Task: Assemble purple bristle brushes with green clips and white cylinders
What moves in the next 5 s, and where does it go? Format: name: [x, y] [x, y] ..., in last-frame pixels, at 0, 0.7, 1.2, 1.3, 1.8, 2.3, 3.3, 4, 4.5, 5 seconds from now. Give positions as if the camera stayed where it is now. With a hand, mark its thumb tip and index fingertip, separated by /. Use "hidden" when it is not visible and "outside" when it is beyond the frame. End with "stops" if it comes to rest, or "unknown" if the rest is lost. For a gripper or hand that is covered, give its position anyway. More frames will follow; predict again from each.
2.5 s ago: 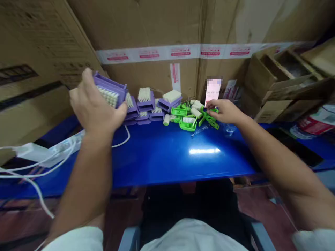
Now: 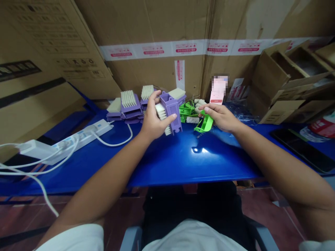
purple brush with white bristles: [169, 114] [175, 115] [178, 125] [177, 125] [175, 130] [176, 131] [183, 118] [186, 122] [187, 121] [189, 122]
green plastic clip: [205, 123] [201, 114] [210, 116] [212, 115] [210, 115] [206, 112] [206, 116] [206, 119] [206, 119] [209, 120]
left hand: [175, 116]/[160, 91] [178, 122]/[164, 92] [175, 131]/[173, 110] [173, 132]/[170, 112] [166, 138]/[171, 121] [175, 144]/[180, 123] [187, 130]/[180, 107] [189, 134]/[183, 111] [189, 134]/[184, 110] [191, 135]/[187, 108]
right hand: [201, 109]/[197, 111] [207, 107]/[205, 105] [208, 97]/[202, 104] [208, 97]/[203, 105] [211, 103]/[204, 102] [207, 115]/[203, 102] [200, 128]/[198, 107] [195, 136]/[194, 107] [194, 136]/[193, 108] [197, 138]/[196, 110]

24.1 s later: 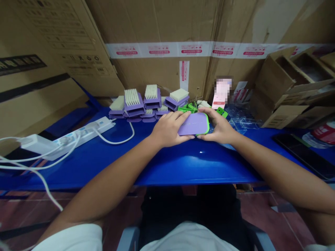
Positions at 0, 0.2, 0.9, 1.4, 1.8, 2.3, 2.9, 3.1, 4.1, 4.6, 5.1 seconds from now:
purple brush with white bristles: [191, 124] [191, 124] [191, 125] [191, 125] [191, 125] [191, 125] [191, 126] [191, 125] [184, 109] [197, 118] [190, 124]
green plastic clip: [208, 123] [208, 123] [208, 124] [208, 124] [208, 124] [208, 124] [208, 125] [207, 125] [181, 105] hidden hidden
left hand: [192, 137]/[189, 113] [192, 137]/[189, 113] [192, 137]/[189, 113] [192, 137]/[189, 113] [192, 137]/[189, 113] [192, 137]/[189, 113] [192, 137]/[189, 113] [192, 137]/[190, 113] [191, 124]/[174, 88] [190, 135]/[185, 112] [188, 135]/[190, 111]
right hand: [196, 139]/[196, 111] [196, 139]/[195, 111] [196, 139]/[195, 111] [196, 139]/[195, 112] [196, 139]/[195, 111] [196, 139]/[195, 111] [196, 140]/[194, 112] [196, 140]/[194, 113] [206, 120]/[205, 107] [207, 133]/[206, 102] [201, 129]/[198, 108]

